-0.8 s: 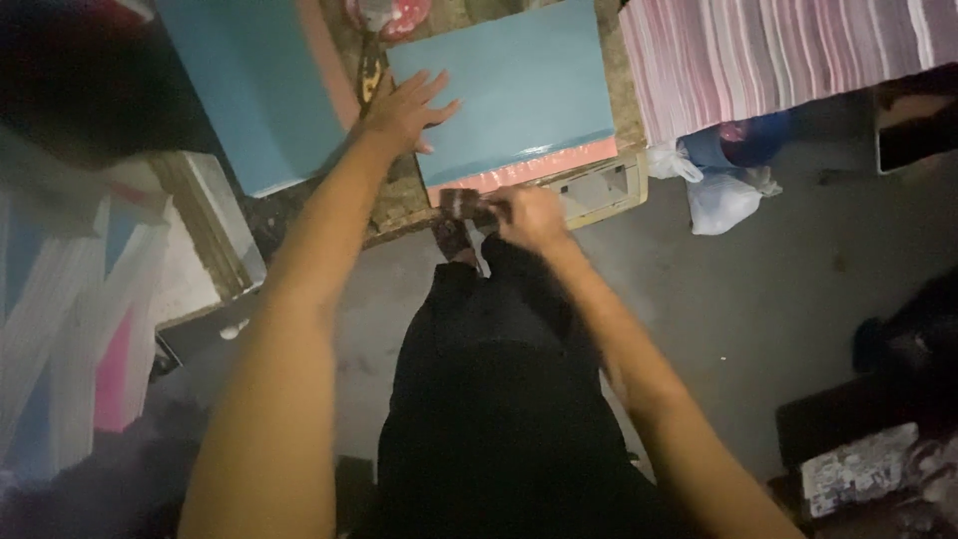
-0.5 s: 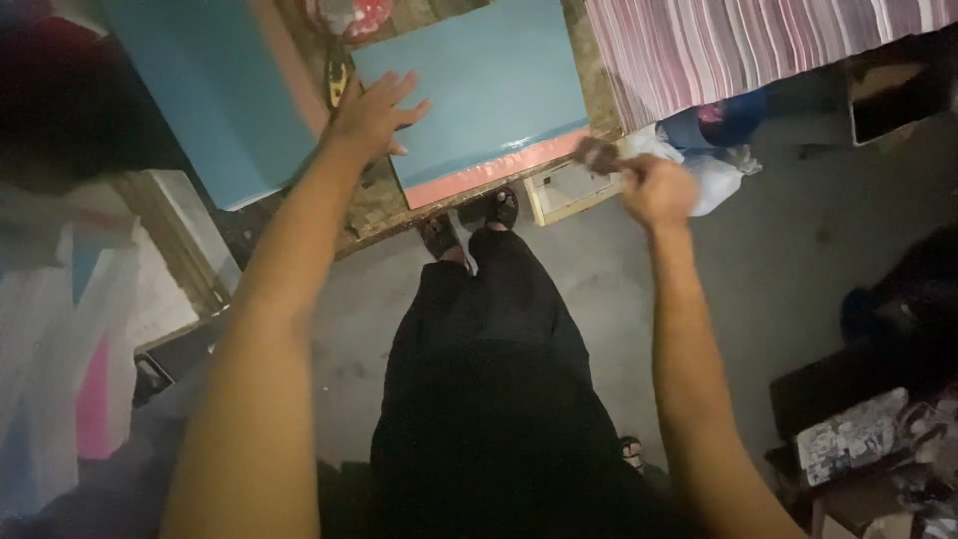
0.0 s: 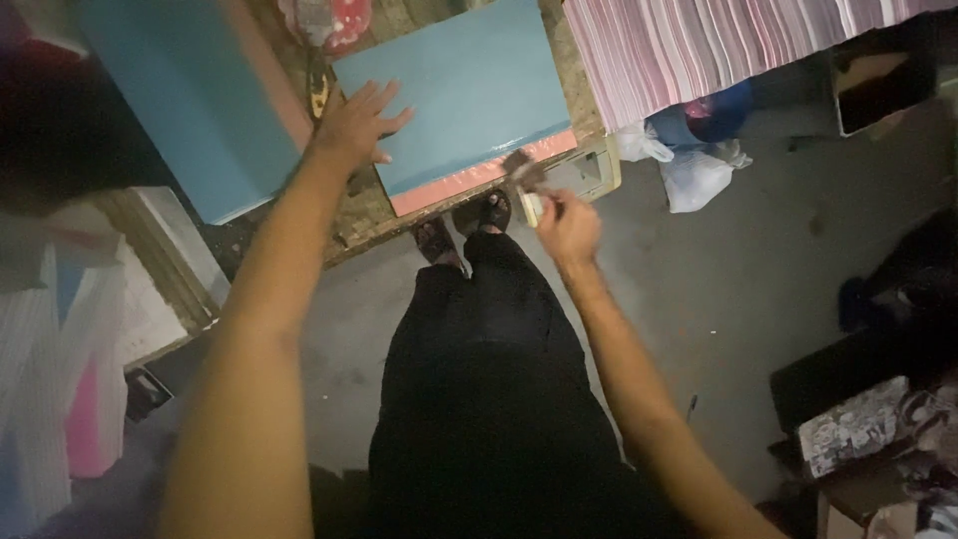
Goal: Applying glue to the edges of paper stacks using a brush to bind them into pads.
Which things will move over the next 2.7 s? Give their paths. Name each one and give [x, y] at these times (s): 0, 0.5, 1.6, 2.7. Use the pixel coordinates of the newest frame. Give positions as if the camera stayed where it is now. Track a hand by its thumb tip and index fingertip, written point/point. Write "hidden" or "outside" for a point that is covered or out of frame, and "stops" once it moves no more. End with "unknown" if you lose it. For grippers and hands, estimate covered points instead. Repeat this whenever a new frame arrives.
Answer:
wide brown glue brush: [528, 177] [527, 179] [596, 150] [400, 211]
right hand: [547, 200]/[551, 197] [546, 209]/[537, 196] [603, 174]/[607, 173] [412, 238]/[421, 234]

